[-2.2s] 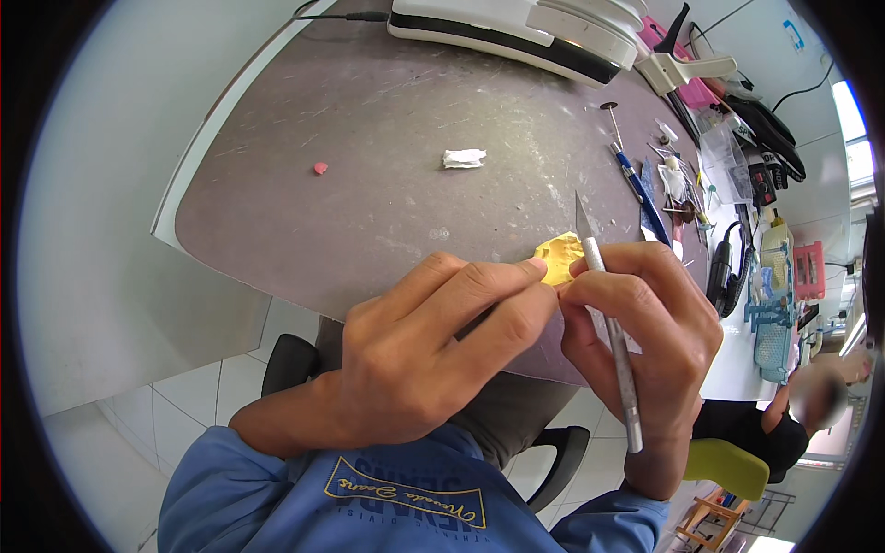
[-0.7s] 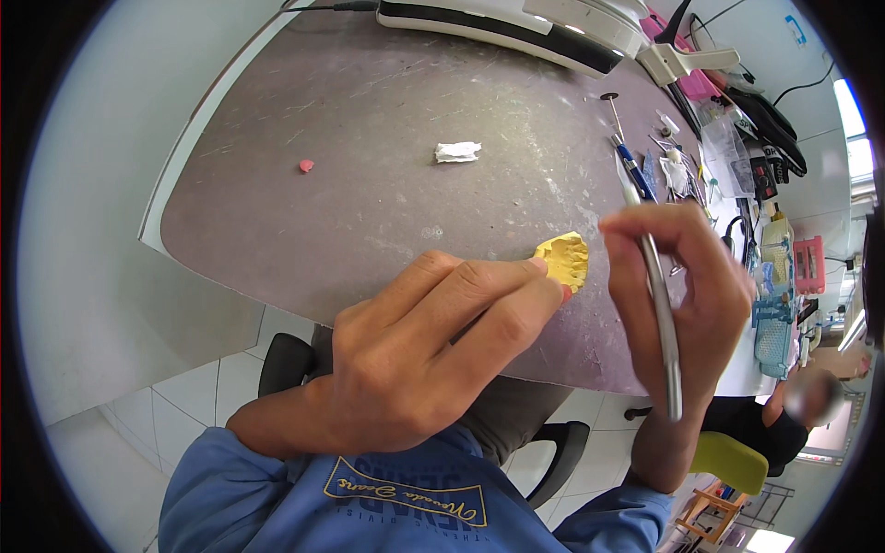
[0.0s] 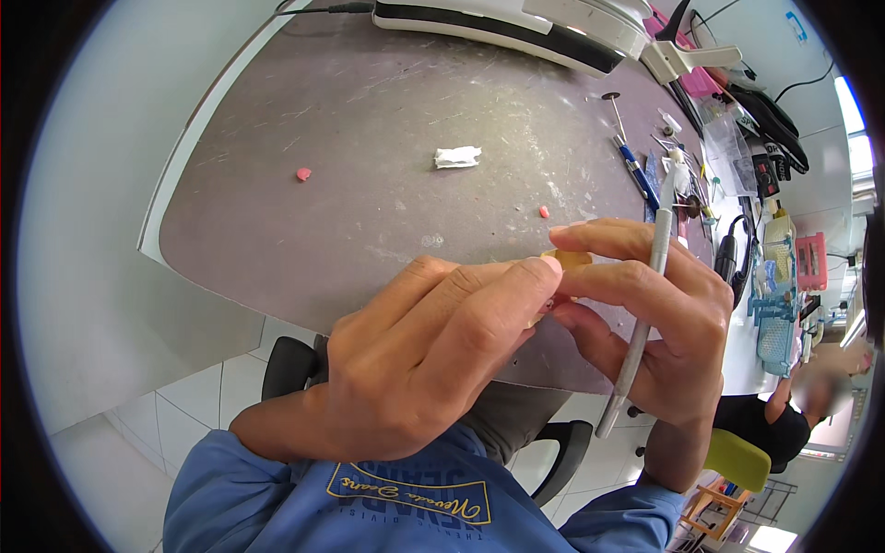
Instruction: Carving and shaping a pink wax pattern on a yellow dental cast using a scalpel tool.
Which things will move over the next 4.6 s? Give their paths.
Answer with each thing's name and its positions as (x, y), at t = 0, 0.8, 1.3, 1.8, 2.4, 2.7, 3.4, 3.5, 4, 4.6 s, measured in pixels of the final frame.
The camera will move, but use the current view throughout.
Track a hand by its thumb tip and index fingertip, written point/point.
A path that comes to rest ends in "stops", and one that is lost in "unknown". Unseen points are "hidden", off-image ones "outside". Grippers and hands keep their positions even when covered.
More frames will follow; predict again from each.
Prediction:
yellow dental cast with pink wax pattern: (564, 267) (567, 293) (561, 289) (559, 283) (550, 291) (563, 285) (566, 354) (570, 361) (601, 402) (576, 358)
silver scalpel: (646, 307) (637, 313) (635, 314) (647, 340) (642, 331) (645, 323) (660, 397) (660, 412) (653, 467) (650, 410)
left hand: (533, 318)/(537, 263) (530, 321)/(545, 278) (522, 315)/(540, 288) (515, 315)/(537, 295) (514, 312)/(544, 274) (508, 311)/(545, 274) (552, 385)/(547, 318) (549, 391)/(558, 335) (561, 421)/(583, 424) (544, 378)/(556, 342)
right hand: (553, 315)/(570, 274) (545, 335)/(564, 293) (546, 325)/(559, 290) (564, 317)/(578, 296) (559, 313)/(570, 291) (552, 321)/(587, 248) (563, 384)/(620, 321) (561, 392)/(622, 342) (563, 428)/(624, 424) (557, 389)/(608, 359)

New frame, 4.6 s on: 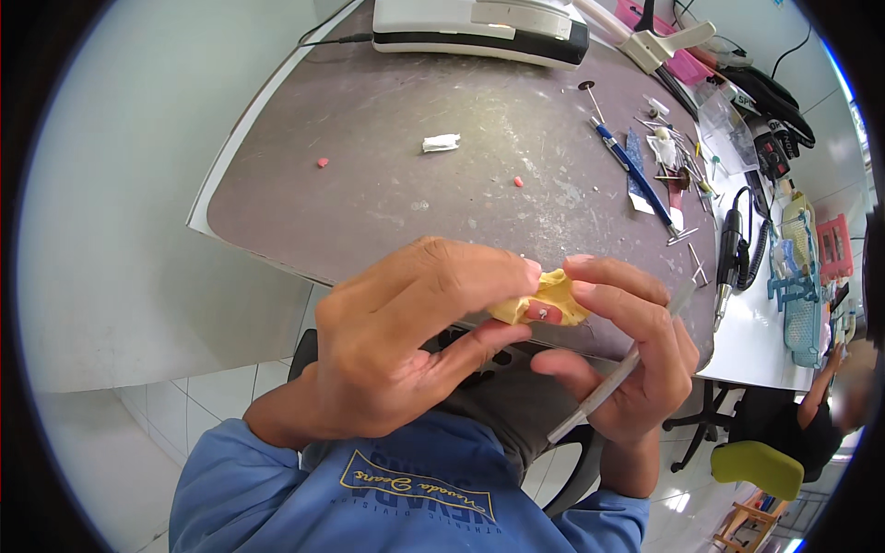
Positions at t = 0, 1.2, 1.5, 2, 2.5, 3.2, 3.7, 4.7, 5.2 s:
yellow dental cast with pink wax pattern: (545, 300) (538, 270) (537, 268) (539, 270) (541, 271) (538, 265) stops
silver scalpel: (632, 357) (650, 374) (602, 381) (600, 380) (609, 379) (581, 328) (674, 333) (579, 382) (581, 384)
left hand: (518, 325)/(516, 277) (512, 319)/(524, 292) (517, 325)/(525, 293) (514, 322)/(520, 299) (514, 322)/(520, 299) (519, 328)/(511, 290) (516, 328)/(519, 291) (519, 325)/(521, 301) (517, 322)/(522, 304)
right hand: (533, 338)/(575, 298) (619, 401)/(625, 326) (554, 367)/(595, 348) (559, 368)/(584, 347) (549, 361)/(584, 339) (528, 323)/(535, 288) (636, 258)/(665, 264) (537, 375)/(573, 365) (536, 377)/(569, 367)

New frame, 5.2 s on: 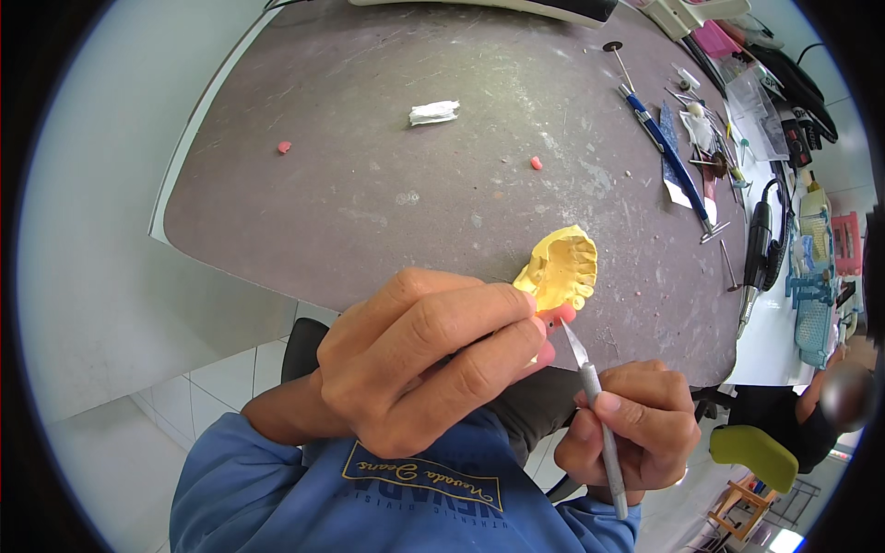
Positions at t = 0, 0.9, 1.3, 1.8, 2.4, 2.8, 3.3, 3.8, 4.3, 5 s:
yellow dental cast with pink wax pattern: (556, 272) (548, 271) (565, 277) (551, 278) (554, 272) (559, 274) (568, 290) (560, 313) stops
silver scalpel: (602, 415) (594, 404) (689, 380) (619, 312) (620, 310) (643, 312) (653, 328) (647, 411) (628, 396) (628, 395)
left hand: (531, 334)/(542, 328) (533, 343)/(540, 312) (530, 336)/(532, 304) (532, 339)/(520, 301) (535, 339)/(522, 300) (546, 343)/(529, 294) (539, 339)/(528, 295) (527, 347)/(519, 330) (521, 343)/(525, 318) (519, 336)/(521, 317)
right hand: (551, 400)/(591, 399) (549, 398)/(600, 394) (582, 407)/(635, 369) (547, 332)/(559, 292) (540, 336)/(554, 285) (548, 328)/(579, 284) (546, 360)/(591, 299) (601, 430)/(638, 369) (577, 392)/(608, 370) (570, 396)/(600, 371)

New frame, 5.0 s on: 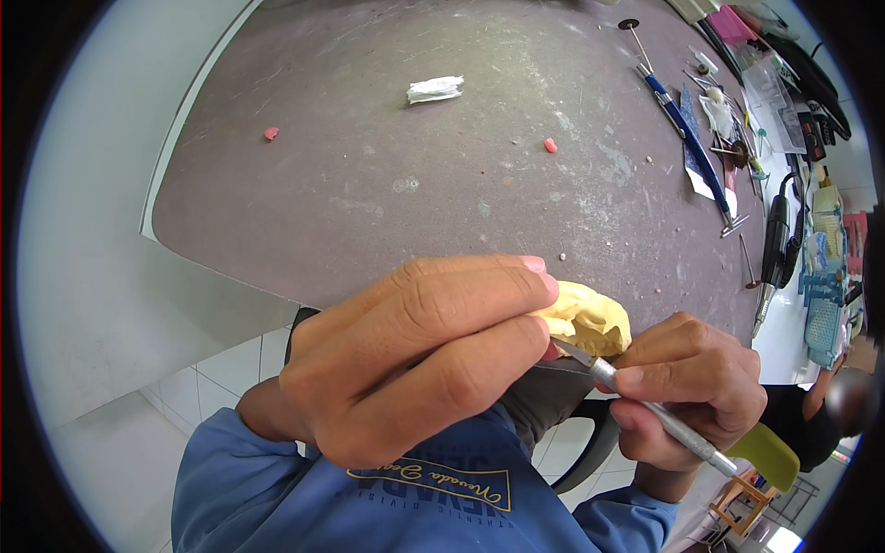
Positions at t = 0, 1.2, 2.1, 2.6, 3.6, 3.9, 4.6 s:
yellow dental cast with pink wax pattern: (581, 318) (581, 316) (591, 282) (576, 275) (561, 269) stops
silver scalpel: (646, 404) (647, 402) (693, 406) (674, 411) (659, 369) (673, 364) (665, 370)
left hand: (531, 335)/(535, 320) (534, 336)/(538, 319) (554, 350)/(559, 295) (568, 351)/(549, 259) (531, 258)/(543, 241) (520, 253)/(533, 241) (514, 250)/(517, 248)
right hand: (584, 401)/(618, 378) (592, 402)/(623, 373) (612, 430)/(686, 398) (598, 383)/(646, 364) (602, 357)/(638, 331) (612, 346)/(643, 320) (606, 350)/(635, 332)

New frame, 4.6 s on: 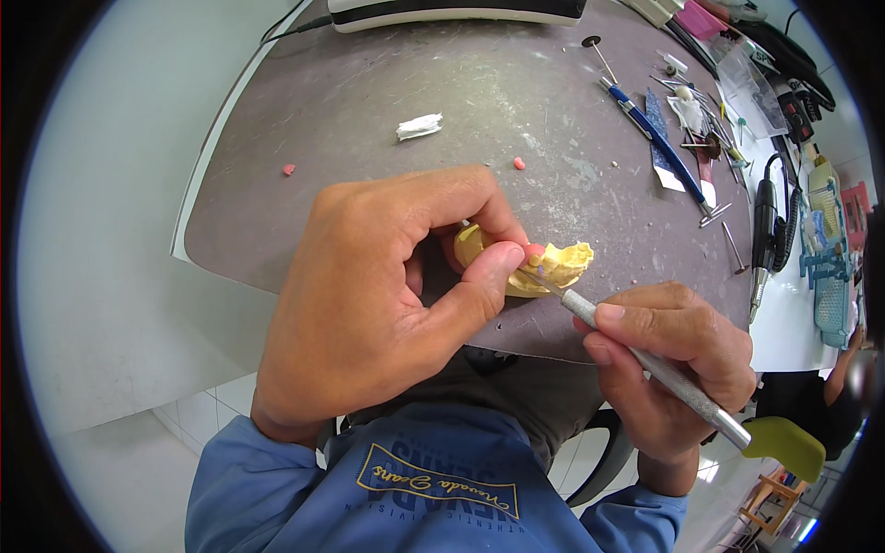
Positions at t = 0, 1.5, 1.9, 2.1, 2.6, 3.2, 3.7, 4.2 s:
yellow dental cast with pink wax pattern: (534, 267) (534, 294) (532, 298) (531, 303) (537, 285) (538, 278) (533, 271) (536, 283)
silver scalpel: (640, 351) (624, 317) (626, 318) (626, 321) (617, 324) (593, 395) (562, 377) (609, 382)
left hand: (491, 255)/(494, 254) (494, 310)/(504, 281) (497, 315)/(508, 284) (498, 319)/(502, 283) (511, 330)/(502, 297) (528, 348)/(502, 285) (528, 351)/(484, 271) (533, 356)/(502, 273)
right hand: (583, 338)/(606, 318) (523, 328)/(561, 281) (523, 331)/(562, 291) (516, 338)/(552, 293) (511, 338)/(552, 273) (551, 395)/(596, 375) (531, 378)/(555, 375) (543, 368)/(554, 346)

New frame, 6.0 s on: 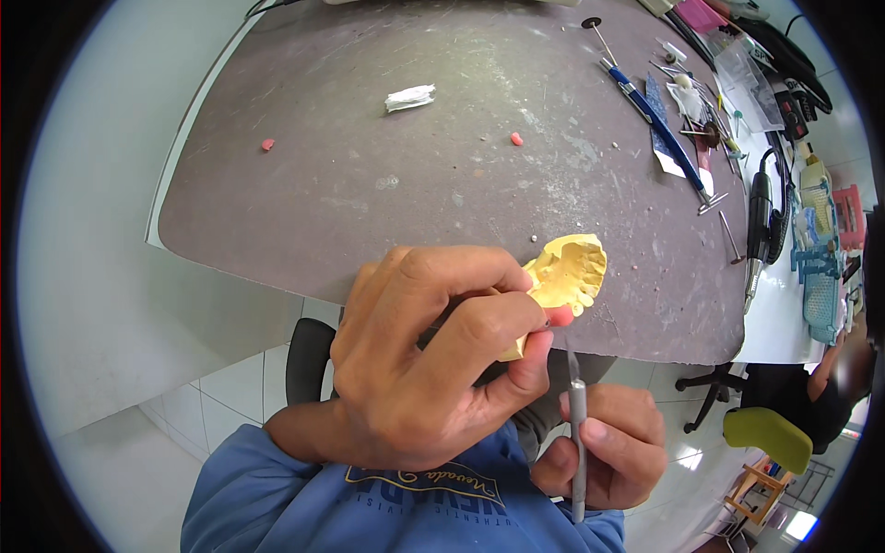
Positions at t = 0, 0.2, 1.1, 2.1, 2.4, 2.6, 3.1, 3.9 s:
yellow dental cast with pink wax pattern: (561, 281) (559, 275) (555, 276) (558, 274) (561, 278) (557, 276) (558, 275) (539, 302)
silver scalpel: (578, 422) (578, 416) (578, 411) (639, 306) (645, 306) (631, 308) (628, 309) (669, 331)
left hand: (528, 319)/(529, 307) (526, 323)/(524, 312) (520, 333)/(525, 310) (527, 321)/(534, 292) (530, 318)/(535, 294) (527, 315)/(534, 296) (523, 320)/(530, 294) (553, 365)/(512, 264)
right hand: (546, 441)/(590, 421) (531, 418)/(584, 413) (531, 412)/(581, 400) (558, 322)/(578, 286) (558, 327)/(580, 288) (554, 326)/(571, 288) (550, 329)/(575, 284) (584, 369)/(617, 274)

